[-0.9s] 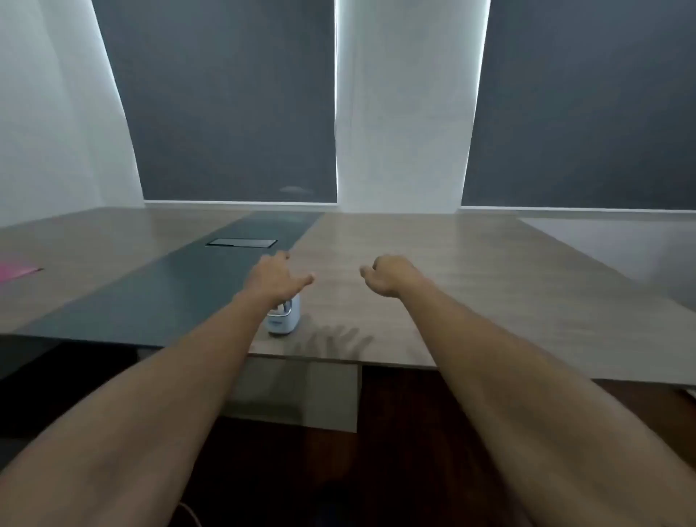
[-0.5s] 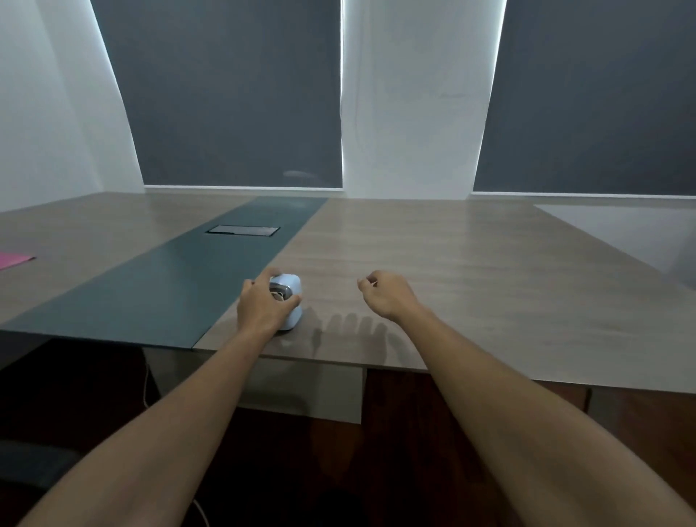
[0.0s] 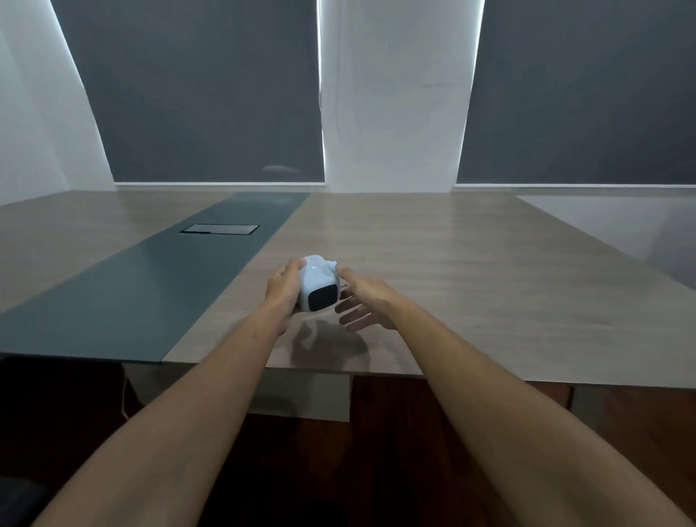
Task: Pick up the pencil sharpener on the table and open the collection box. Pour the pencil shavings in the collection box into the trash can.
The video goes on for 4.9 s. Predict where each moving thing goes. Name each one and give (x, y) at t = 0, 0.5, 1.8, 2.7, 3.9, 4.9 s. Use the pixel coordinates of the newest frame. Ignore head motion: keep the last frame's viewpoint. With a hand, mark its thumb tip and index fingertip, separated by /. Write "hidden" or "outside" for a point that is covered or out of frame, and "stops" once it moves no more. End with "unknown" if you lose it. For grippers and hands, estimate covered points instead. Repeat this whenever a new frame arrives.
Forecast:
light blue pencil sharpener: (318, 284) (350, 275) (335, 300) stops
translucent shavings collection box: hidden (370, 286) (465, 280) outside outside outside
left hand: (302, 263)/(307, 266) (337, 253)/(341, 260) (398, 259)/(376, 240) outside outside outside
right hand: (339, 266)/(337, 300) (365, 263)/(359, 282) (472, 274)/(487, 279) outside outside outside

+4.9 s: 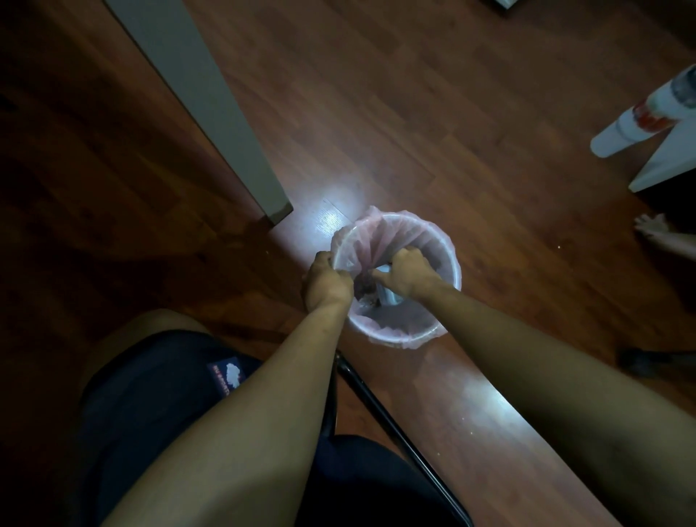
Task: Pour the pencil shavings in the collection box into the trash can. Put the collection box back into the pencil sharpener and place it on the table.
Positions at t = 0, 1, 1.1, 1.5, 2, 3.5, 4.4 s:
translucent shavings collection box: (387, 286) (401, 75) outside hidden hidden hidden hidden
left hand: (343, 269)/(333, 257) outside/(220, 12) unknown
right hand: (369, 270)/(385, 271) outside/(411, 44) unknown

